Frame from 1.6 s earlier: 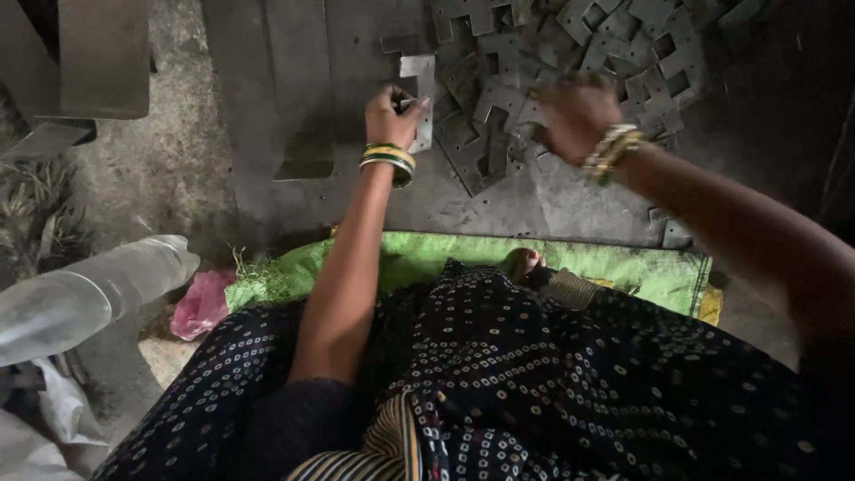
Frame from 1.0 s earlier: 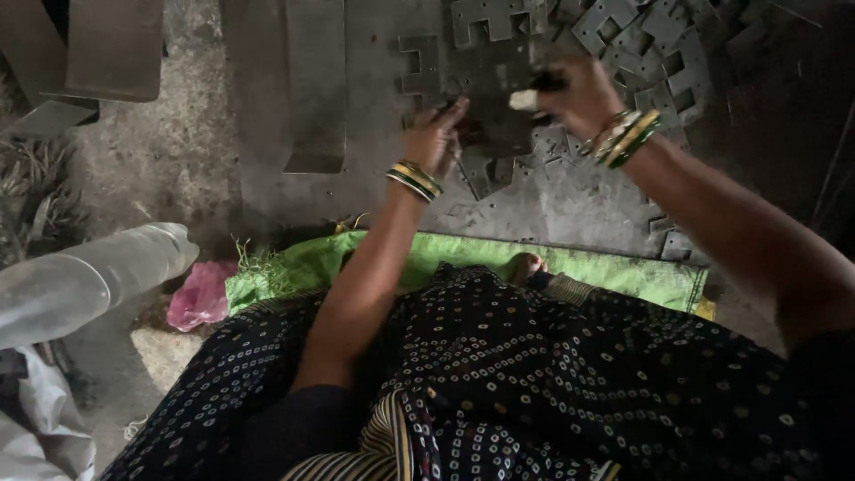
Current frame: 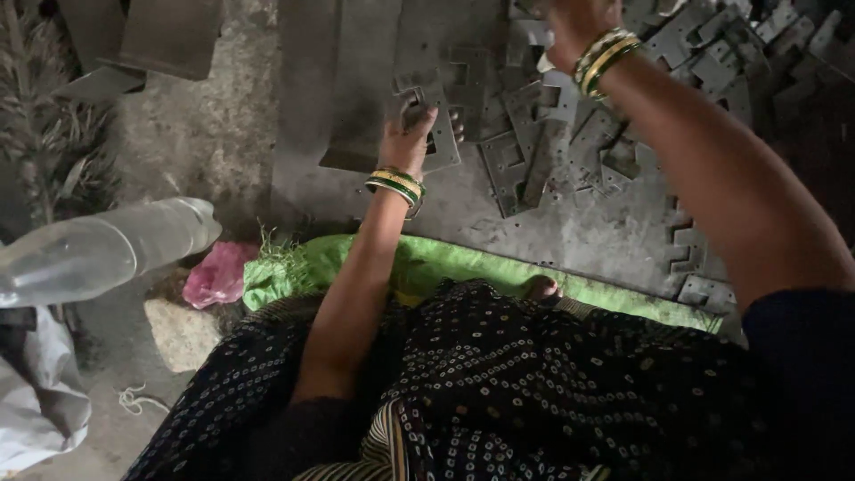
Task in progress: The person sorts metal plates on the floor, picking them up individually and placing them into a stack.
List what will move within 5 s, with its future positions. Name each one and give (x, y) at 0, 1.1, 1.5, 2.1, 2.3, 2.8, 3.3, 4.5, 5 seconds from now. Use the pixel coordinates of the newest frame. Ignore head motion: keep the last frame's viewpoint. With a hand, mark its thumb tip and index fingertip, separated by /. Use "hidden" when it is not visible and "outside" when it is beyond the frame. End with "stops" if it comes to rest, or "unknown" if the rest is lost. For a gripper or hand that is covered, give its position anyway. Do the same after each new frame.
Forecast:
stack of notched metal plates: (430, 123) (438, 138) (452, 128) (467, 144) (469, 144) (457, 139) (445, 141) (438, 143) (461, 155)
left hand: (433, 114)/(420, 98) (397, 93)/(408, 100) (407, 96)/(421, 111) (432, 102)/(432, 102) (422, 104)/(423, 99) (412, 97)/(443, 98) (407, 106)/(453, 115) (393, 103)/(423, 110) (419, 106)/(459, 116)
right hand: (556, 32)/(549, 1) (523, 141)/(497, 113) (559, 135)/(557, 115) (539, 141)/(532, 81) (536, 106)/(574, 52) (516, 128)/(510, 112) (547, 82)/(536, 62) (521, 154)/(504, 114) (560, 61)/(583, 0)

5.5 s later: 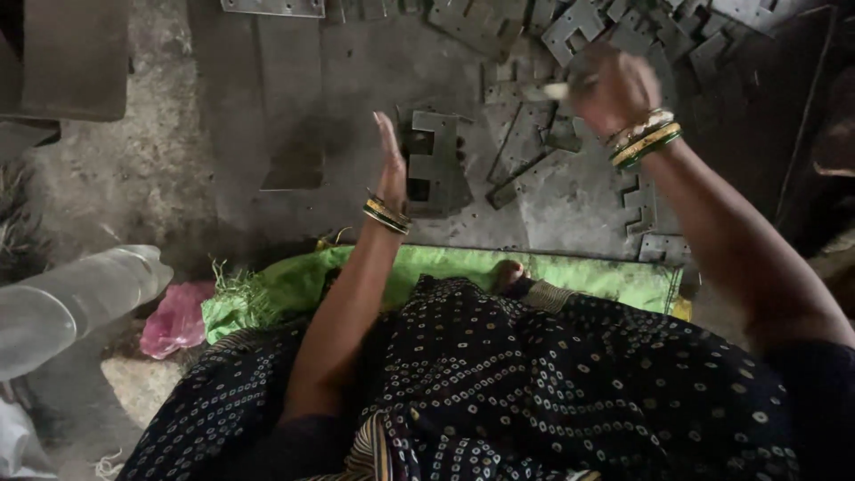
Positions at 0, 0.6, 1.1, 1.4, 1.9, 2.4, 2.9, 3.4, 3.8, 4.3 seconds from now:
stack of notched metal plates: (436, 163) (453, 158) (431, 156) (425, 154) (408, 163) (406, 151) (394, 161) (418, 168) (411, 174) (409, 168)
left hand: (385, 128)/(402, 114) (425, 129)/(433, 119) (373, 127)/(374, 121) (373, 127)/(393, 116) (352, 137)/(355, 129) (363, 133)/(397, 123) (350, 140)/(383, 130) (382, 139)/(410, 134) (393, 153)/(390, 146) (390, 147)/(401, 144)
right hand: (553, 98)/(580, 71) (551, 136)/(570, 118) (529, 90)/(513, 54) (523, 103)/(524, 75) (473, 42)/outside (464, 124)/(481, 88) outside (520, 144)/(510, 130) (537, 54)/(557, 9) (531, 74)/(518, 53)

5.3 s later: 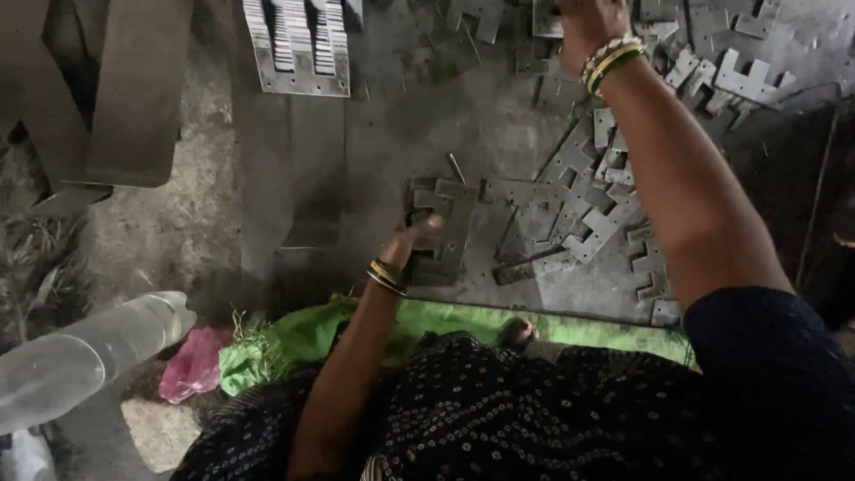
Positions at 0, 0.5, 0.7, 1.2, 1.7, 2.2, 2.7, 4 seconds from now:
stack of notched metal plates: (442, 230) (428, 206) (427, 209) (430, 203) (436, 209) (438, 218) (438, 219) (403, 230)
left hand: (427, 218)/(432, 215) (420, 195)/(428, 195) (419, 197)/(428, 196) (414, 198)/(427, 194) (409, 187)/(432, 182) (436, 203)/(453, 203) (428, 206)/(442, 203) (382, 225)/(414, 217)

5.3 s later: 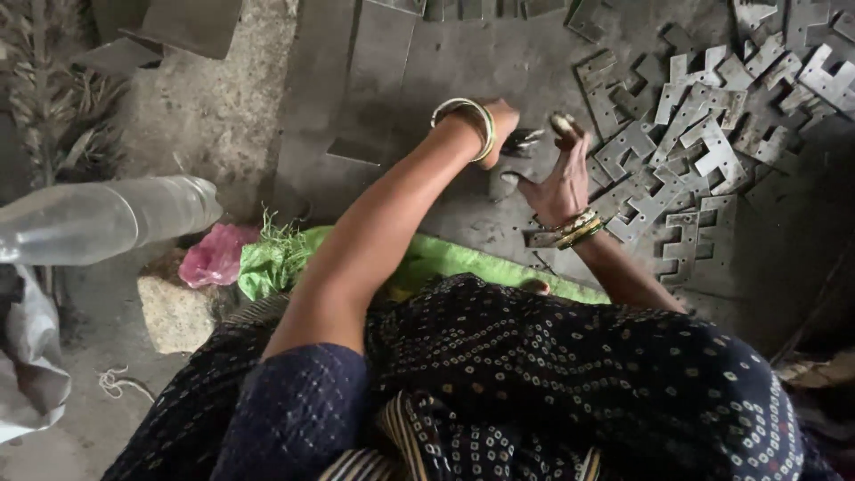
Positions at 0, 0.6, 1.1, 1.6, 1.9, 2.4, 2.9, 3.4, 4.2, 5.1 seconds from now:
stack of notched metal plates: (510, 144) (481, 135) (500, 135) (491, 108) (372, 24) (318, 26) stops
bunch of notched metal plates: hidden hidden hidden hidden hidden hidden (546, 117) (537, 183) (563, 137) (576, 154)
left hand: (483, 157)/(491, 139) (405, 80)/(460, 68) (489, 160)/(497, 103) (458, 118)/(476, 79) (359, 45)/outside (420, 12)/outside (518, 126)/(525, 99) outside (534, 147)/(547, 150) outside
right hand: (504, 175)/(553, 117) (484, 158)/(520, 104) (498, 159)/(540, 97) (515, 191)/(544, 145) (514, 217)/(549, 162) (521, 198)/(537, 164) (533, 146)/(535, 133) (539, 177)/(542, 171) (577, 150)/(568, 143) (586, 155)/(588, 146)

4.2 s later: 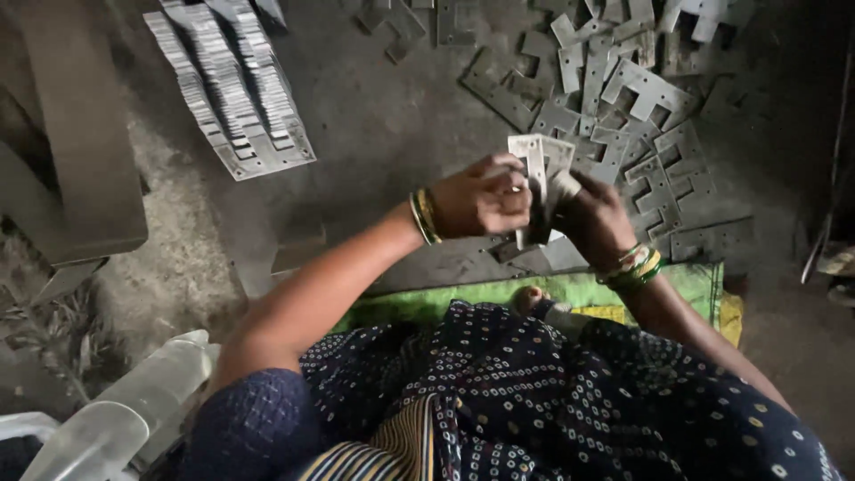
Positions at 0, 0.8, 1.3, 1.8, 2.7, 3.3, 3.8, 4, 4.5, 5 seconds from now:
bunch of notched metal plates: (542, 187) (563, 184) (539, 214) (550, 218) (581, 179) (574, 192) (554, 196) (522, 195) (450, 188) (462, 194)
left hand: (517, 212)/(531, 214) (406, 6)/outside (550, 155)/(515, 146) outside (580, 209)/(566, 195) (519, 208)/(503, 204) (527, 218)/(522, 204) (498, 182)/(503, 176) (463, 193)/(453, 179) (432, 178)/(431, 165)
right hand: (563, 190)/(551, 184) (574, 185)/(572, 169) (544, 211)/(538, 203) (563, 225)/(557, 206) (613, 199)/(606, 189) (613, 213)/(608, 192) (607, 197)/(598, 182) (562, 212)/(561, 178) (536, 209)/(550, 173) (521, 186)/(540, 164)

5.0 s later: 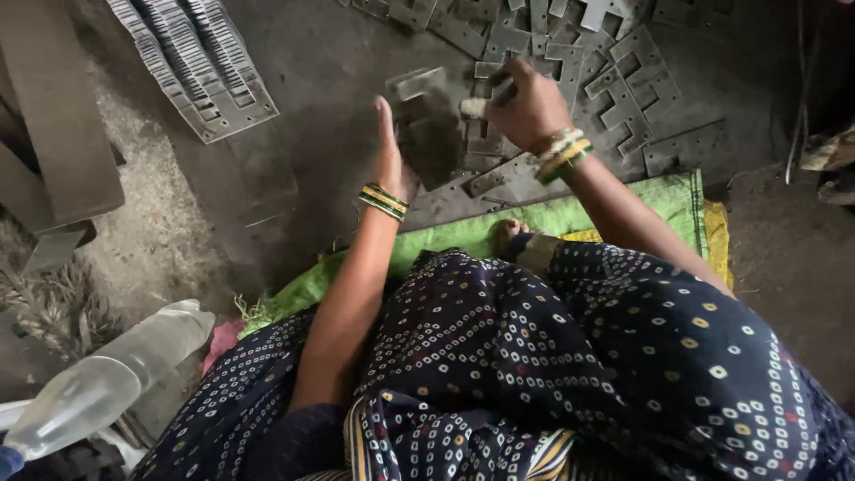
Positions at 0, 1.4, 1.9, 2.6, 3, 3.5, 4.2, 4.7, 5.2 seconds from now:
flat metal plate with holes: (685, 147) (685, 147) (685, 147) (667, 146) hidden hidden hidden hidden hidden
left hand: (388, 112)/(393, 102) (401, 97)/(449, 109) (402, 94)/(450, 106) (397, 94)/(436, 97) (390, 96)/(435, 102) (391, 96)/(435, 100) (380, 92)/(413, 86) (380, 85)/(417, 85) (395, 83)/(432, 86)
right hand: (477, 105)/(496, 79) (726, 86)/(731, 68) (726, 105)/(717, 77) (686, 157)/(673, 115) (710, 111)/(707, 70) (520, 163)/(514, 153) (544, 108)/(519, 104) (662, 118)/(667, 103) (651, 80)/(665, 43)

